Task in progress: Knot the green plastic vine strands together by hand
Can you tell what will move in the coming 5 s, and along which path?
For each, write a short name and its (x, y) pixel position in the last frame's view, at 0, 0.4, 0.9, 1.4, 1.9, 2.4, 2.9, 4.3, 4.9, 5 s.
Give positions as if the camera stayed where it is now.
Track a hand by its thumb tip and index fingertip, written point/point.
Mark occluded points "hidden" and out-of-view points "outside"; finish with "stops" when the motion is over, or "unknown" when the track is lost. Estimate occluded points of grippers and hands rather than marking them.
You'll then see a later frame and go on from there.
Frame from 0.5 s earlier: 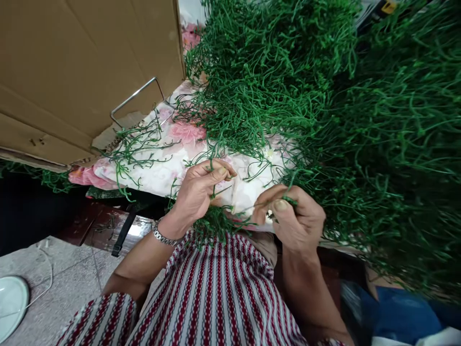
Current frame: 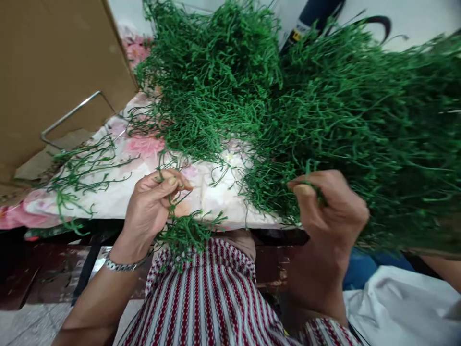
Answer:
tangled clump of green plastic vines: (186, 234) (192, 234) (192, 232) (176, 233) (193, 214) (181, 200) (178, 211) (108, 189) (147, 180) (146, 182)
branched green plastic vine sprig: hidden hidden hidden hidden hidden hidden hidden (237, 182) (199, 222) (196, 225)
left hand: (181, 178)/(178, 187) (187, 181)/(185, 188) (189, 180)/(187, 188) (204, 169)/(203, 176) (189, 216)/(194, 186) (172, 217)/(177, 198) (178, 200)/(178, 208) (55, 184)/(85, 183) (177, 200)/(184, 185) (185, 206)/(191, 191)
right hand: (289, 184)/(286, 186) (299, 184)/(315, 165) (309, 203)/(316, 188) (180, 204)/(183, 206) (190, 179)/(194, 186) (184, 175)/(189, 182) (178, 196)/(180, 199) (233, 159)/(229, 156) (215, 195)/(209, 193) (212, 199)/(206, 197)

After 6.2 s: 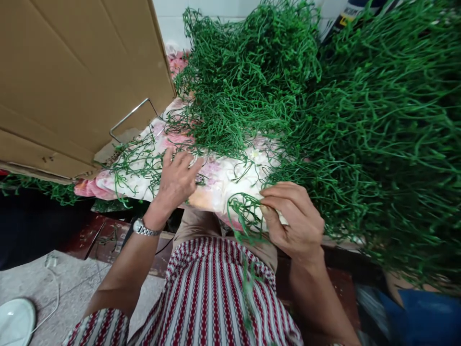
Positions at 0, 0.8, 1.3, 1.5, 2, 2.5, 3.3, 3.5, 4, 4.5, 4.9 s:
tangled clump of green plastic vines: (160, 173) (174, 176) stops
branched green plastic vine sprig: (246, 223) (229, 220) (226, 226) (221, 238) (221, 237) (216, 243) (212, 244) (211, 245) (184, 275) (183, 275) (180, 277)
left hand: (197, 174)/(208, 163) (227, 211)/(232, 212) (231, 214)/(232, 216) (229, 212)/(231, 214) (226, 211)/(230, 211) (229, 212)/(230, 213) (232, 222)/(229, 224) (230, 224)/(226, 229) (225, 222)/(225, 228) (226, 224)/(224, 230) (229, 244)/(215, 253)
right hand: (261, 206)/(258, 205) (254, 214)/(249, 200) (245, 216)/(244, 204) (235, 223)/(232, 208) (230, 220)/(230, 209) (232, 216)/(230, 210) (234, 221)/(230, 219) (233, 223)/(230, 224) (237, 225)/(236, 231) (231, 228)/(237, 234) (239, 258)/(245, 267)

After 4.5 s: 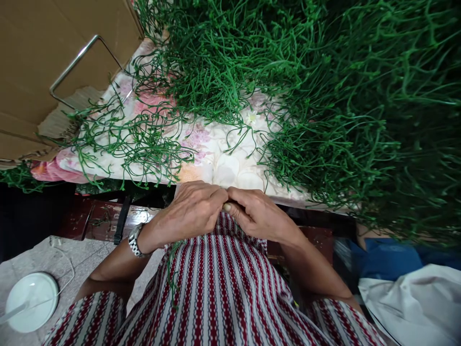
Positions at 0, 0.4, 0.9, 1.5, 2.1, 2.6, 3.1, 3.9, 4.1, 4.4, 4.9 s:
branched green plastic vine sprig: (174, 258) (167, 263) (207, 224) (171, 251) (191, 244) (192, 242) (154, 254) (188, 249) (193, 235) (206, 215) (206, 203)
small bundle of green vine strands: hidden hidden (233, 192) (226, 211) (229, 225) (232, 214) (227, 207) (240, 229) (252, 211) (253, 200) (230, 195)
left hand: (219, 201)/(217, 207) (223, 223)/(207, 233) (224, 195)/(221, 194) (217, 206)/(216, 209) (221, 226)/(218, 231) (220, 213)/(217, 218) (212, 206)/(207, 216) (211, 240)/(204, 246) (211, 220)/(219, 225) (209, 193)/(211, 197) (211, 185)/(212, 187)
right hand: (225, 205)/(232, 209) (234, 238)/(241, 244) (222, 204)/(220, 182) (222, 211)/(222, 211) (223, 229)/(225, 232) (223, 219)/(222, 220) (224, 207)/(219, 208) (239, 237)/(241, 244) (251, 218)/(243, 225) (247, 202)/(240, 205) (225, 197)/(220, 189)

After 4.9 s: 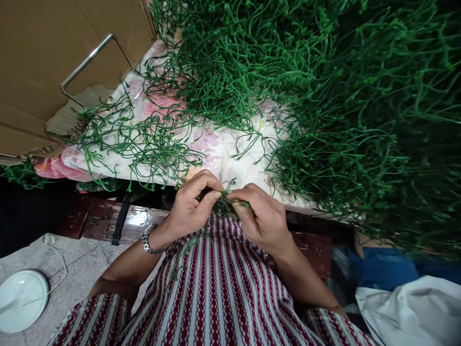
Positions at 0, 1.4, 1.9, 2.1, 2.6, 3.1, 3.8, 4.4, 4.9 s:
branched green plastic vine sprig: (216, 210) (215, 223) (205, 228) (206, 232) (200, 240) (206, 208) (204, 215) (200, 215) (196, 201)
small bundle of green vine strands: (241, 203) (239, 198) (230, 207) (228, 210) (240, 230) (251, 192) (231, 198) (225, 201) (330, 221)
left hand: (221, 192)/(222, 194) (220, 214)/(214, 220) (215, 207)/(214, 215) (211, 211)/(214, 219) (215, 222)/(216, 228) (216, 192)/(223, 191) (217, 192)/(221, 189) (214, 179)/(215, 183) (198, 153)/(193, 161)
right hand: (236, 204)/(231, 196) (232, 207)/(229, 208) (220, 215)/(222, 215) (217, 221)/(224, 222) (235, 242)/(235, 248) (241, 194)/(233, 193) (219, 202)/(216, 184) (213, 201)/(218, 210) (320, 204)/(306, 206)

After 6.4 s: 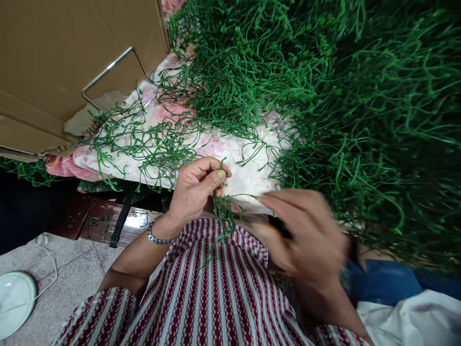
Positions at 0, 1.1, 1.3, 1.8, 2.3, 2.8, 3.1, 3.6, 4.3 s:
branched green plastic vine sprig: (224, 211) (231, 206) (226, 219) (208, 233) (209, 232) (182, 238) (203, 220) (200, 226) (181, 228)
small bundle of green vine strands: hidden hidden hidden hidden hidden hidden hidden (242, 198) (262, 211)
left hand: (229, 170)/(225, 176) (236, 200)/(235, 195) (234, 201)/(228, 203) (227, 210)/(215, 217) (222, 217)/(213, 228) (205, 202)/(204, 206) (224, 193)/(227, 191) (225, 202)/(224, 203) (202, 201)/(206, 204)
right hand: (263, 220)/(259, 206) (235, 201)/(233, 198) (233, 205)/(231, 204) (229, 214)/(232, 221) (228, 221)/(231, 228) (261, 223)/(255, 232) (218, 207)/(223, 196) (226, 206)/(225, 213) (262, 222)/(260, 232)

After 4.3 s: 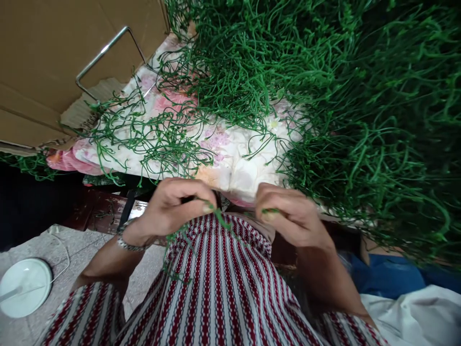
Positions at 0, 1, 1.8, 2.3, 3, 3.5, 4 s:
branched green plastic vine sprig: (184, 229) (211, 193) (187, 211) (210, 213) (215, 225) (173, 225) (193, 209)
small bundle of green vine strands: (270, 211) (236, 190) (249, 206) (235, 198) (243, 202) (270, 233) (232, 197)
left hand: (206, 200)/(210, 204) (230, 187)/(230, 187) (213, 206)/(212, 217) (227, 193)/(221, 208) (228, 207)/(217, 218) (209, 213)/(214, 230) (214, 182)/(235, 175)
right hand: (270, 224)/(268, 233) (230, 193)/(234, 194) (239, 215)/(242, 225) (221, 204)/(222, 191) (231, 206)/(231, 207) (265, 238)/(262, 250) (219, 200)/(215, 191)

